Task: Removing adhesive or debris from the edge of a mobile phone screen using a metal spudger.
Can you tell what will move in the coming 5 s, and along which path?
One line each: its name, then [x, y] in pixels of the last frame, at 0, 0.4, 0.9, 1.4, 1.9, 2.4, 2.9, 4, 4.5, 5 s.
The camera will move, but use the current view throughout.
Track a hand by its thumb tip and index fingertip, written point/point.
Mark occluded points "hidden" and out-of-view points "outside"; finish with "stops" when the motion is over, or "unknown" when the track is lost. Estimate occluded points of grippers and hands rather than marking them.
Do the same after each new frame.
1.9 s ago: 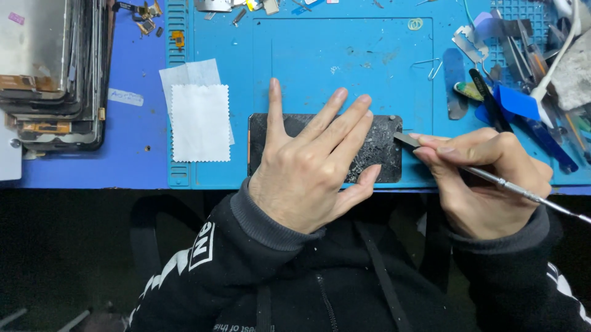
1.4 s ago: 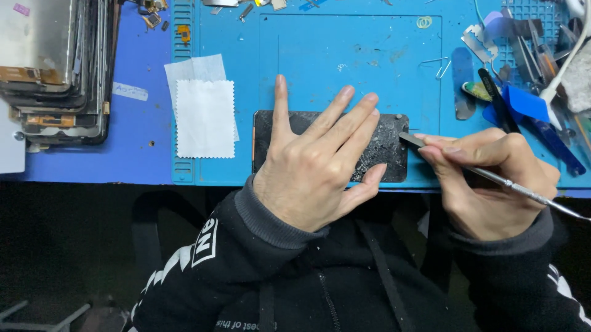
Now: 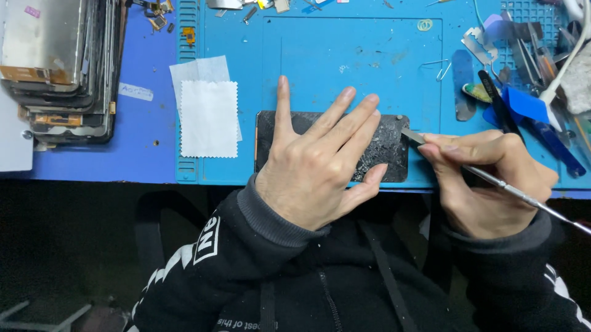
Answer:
metal spudger: [501, 184] [508, 185] [497, 188] [496, 188] [500, 186] [495, 193] [490, 199] [494, 194] [495, 193] [497, 191]
right hand: [425, 141]/[458, 150] [431, 144]/[465, 161] [424, 144]/[456, 155] [420, 142]/[453, 156] [424, 143]/[458, 160] [420, 149]/[453, 163] [418, 143]/[451, 156] stops

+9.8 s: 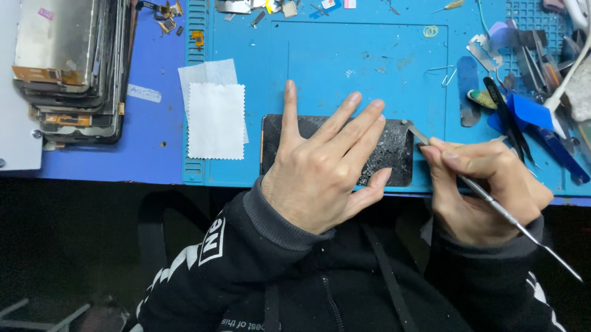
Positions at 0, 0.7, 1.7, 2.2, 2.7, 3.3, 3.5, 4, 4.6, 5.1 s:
metal spudger: [494, 203] [524, 196] [522, 212] [523, 208] [508, 207] stops
left hand: [386, 176]/[378, 123] [388, 181]/[381, 128] [399, 184]/[386, 130] [398, 186]/[384, 129] [399, 184]/[382, 131] [397, 185]/[379, 133] stops
right hand: [428, 147]/[458, 163] [451, 149]/[486, 161] [446, 149]/[479, 165] [445, 148]/[479, 170] [434, 145]/[467, 166] stops

